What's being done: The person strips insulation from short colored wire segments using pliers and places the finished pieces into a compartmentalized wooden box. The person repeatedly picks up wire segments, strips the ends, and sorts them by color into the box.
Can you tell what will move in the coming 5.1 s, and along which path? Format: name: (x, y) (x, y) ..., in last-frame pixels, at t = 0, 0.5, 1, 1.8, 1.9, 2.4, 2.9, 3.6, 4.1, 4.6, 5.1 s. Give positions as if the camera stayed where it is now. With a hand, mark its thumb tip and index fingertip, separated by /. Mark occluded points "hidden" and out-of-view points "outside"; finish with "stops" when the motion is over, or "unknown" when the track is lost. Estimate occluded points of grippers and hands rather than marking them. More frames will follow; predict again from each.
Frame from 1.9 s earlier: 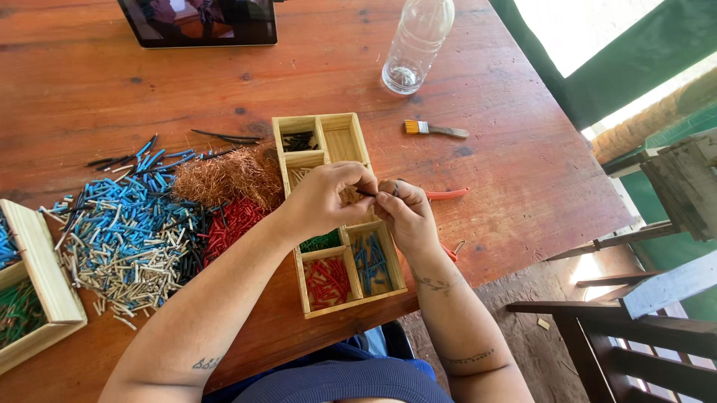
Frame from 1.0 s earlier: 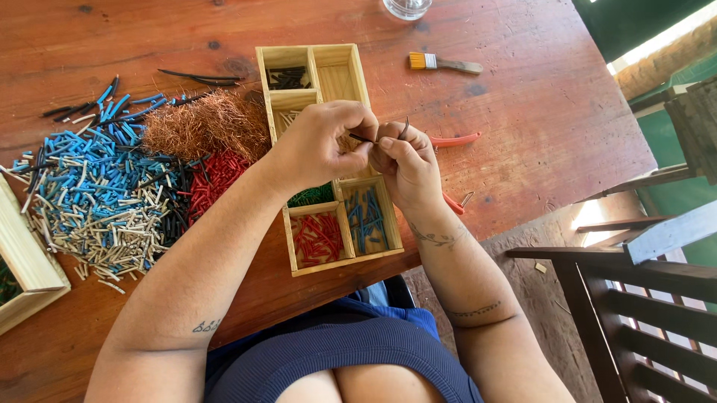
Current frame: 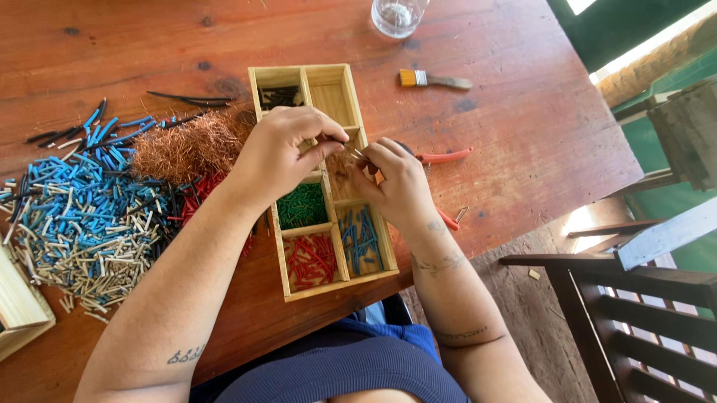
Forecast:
metal tweezers: (364, 158) (371, 153) (370, 164) hidden hidden hidden hidden hidden (381, 144) (423, 119) (389, 134)
short black wire segment: (334, 140) (345, 148) (346, 150) (338, 148) (339, 149) (349, 158) (350, 152) (345, 152) (349, 158) (347, 158) (336, 138)
left hand: (337, 143)/(345, 143) (345, 149)/(353, 147) (345, 150)/(351, 147) (340, 148)/(348, 144) (340, 150)/(349, 146) (351, 168)/(351, 163) (348, 156)/(352, 153) (346, 154)/(351, 151) (352, 163)/(356, 156) (350, 164)/(360, 157) (334, 134)/(339, 132)
right hand: (351, 167)/(363, 169) (352, 153)/(358, 148) (351, 156)/(354, 163) (359, 160)/(356, 142) (368, 161)/(369, 143) (370, 157)/(357, 153) (374, 142)/(369, 144) (369, 143)/(366, 154) (371, 145)/(376, 119) (410, 116)/(399, 118) (363, 145)/(368, 132)

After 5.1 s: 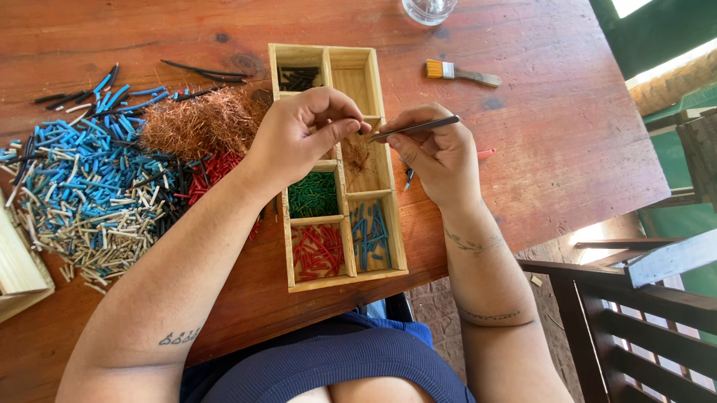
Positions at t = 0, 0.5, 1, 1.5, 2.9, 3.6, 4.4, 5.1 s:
metal tweezers: (416, 128) (428, 130) (415, 133) (347, 171) hidden (393, 176) (395, 134) (413, 145)
short black wire segment: (358, 127) (324, 93) hidden hidden hidden hidden hidden hidden
short black wire segment: hidden hidden hidden hidden hidden (375, 157) (366, 113) (379, 145)
left hand: (357, 122)/(363, 121) (324, 89)/(326, 80) (283, 68)/(299, 43) outside (41, 238)/(53, 241) (173, 186)/(190, 162) (372, 120)/(374, 114) (380, 153)/(392, 133)
right hand: (386, 136)/(393, 123) (402, 134)/(404, 125) (392, 140)/(393, 129) (327, 180)/(326, 173) (207, 264)/(198, 250) (396, 182)/(393, 173) (401, 141)/(397, 132) (415, 151)/(408, 129)

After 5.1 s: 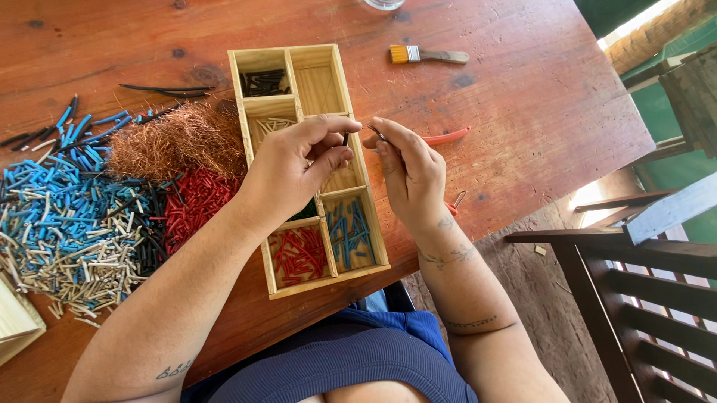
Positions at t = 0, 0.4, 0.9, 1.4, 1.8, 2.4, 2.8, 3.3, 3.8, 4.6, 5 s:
metal tweezers: (380, 135) hidden hidden hidden hidden (382, 157) (378, 154) (377, 157) (373, 156) (387, 152) (378, 158)
left hand: (348, 148)/(357, 126) (355, 147)/(359, 129) (347, 146)/(352, 138) (347, 143)/(355, 141) (345, 145)/(350, 147) (350, 151)/(359, 145) (353, 153)/(359, 146) stops
right hand: (383, 142)/(372, 120) (374, 146)/(364, 137) (376, 145)/(363, 139) (375, 149)/(364, 142) (377, 151)/(363, 147) (368, 151)/(362, 143) (369, 150)/(362, 144) (367, 153)/(357, 144) (365, 153)/(357, 140) (379, 147)/(371, 139) (365, 152)/(360, 145)

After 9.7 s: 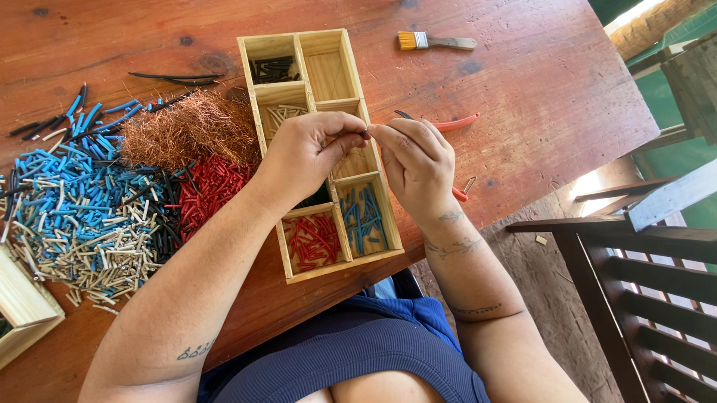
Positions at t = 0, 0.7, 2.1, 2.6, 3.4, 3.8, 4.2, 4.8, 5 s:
metal tweezers: hidden hidden hidden (382, 143) (383, 139) (383, 137) (367, 151) (374, 159) (377, 162)
short black wire segment: (364, 134) (360, 136) (363, 131) (360, 135) (361, 137) (353, 135) (345, 133) (357, 128) (354, 124)
left hand: (363, 136)/(374, 137) (361, 137)/(372, 138) (366, 139)/(371, 134) (362, 141)/(366, 134) (365, 146)/(365, 138) (360, 140)/(358, 129) (351, 131)/(347, 125) (367, 135)/(369, 139) (359, 128)/(357, 142)
right hand: (384, 134)/(370, 130) (378, 136)/(369, 135) (381, 136)/(374, 130) (371, 138)/(369, 134) (371, 137)/(368, 136) (383, 136)/(379, 132) (349, 147)/(352, 144) (357, 149)/(369, 164) (357, 149)/(367, 163)

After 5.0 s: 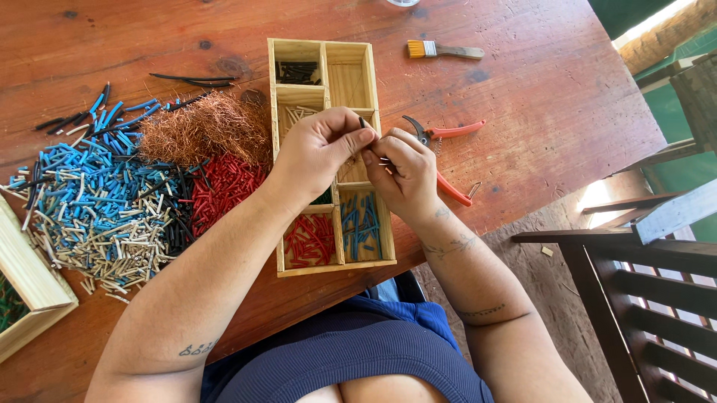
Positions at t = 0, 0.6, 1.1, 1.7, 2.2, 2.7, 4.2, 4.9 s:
metal tweezers: (384, 162) (384, 164) (378, 174) (379, 172) (374, 173) (372, 174) (385, 176) (396, 166)
short black wire segment: (363, 125) (365, 141) (354, 143) (367, 146) hidden hidden (359, 144) (363, 148)
left hand: (368, 129)/(365, 143) (364, 118)/(366, 129) (355, 161)/(363, 155) (365, 159)/(366, 158) (361, 157)/(370, 140) (361, 162)/(369, 143) (362, 158)/(375, 146) (366, 164)/(377, 152)
right hand: (366, 149)/(374, 163) (364, 151)/(372, 164) (359, 155)/(364, 161) (366, 160)/(380, 165) (358, 167)/(378, 161) (359, 167)/(376, 163) (369, 153)/(372, 157) (368, 159)/(370, 169)

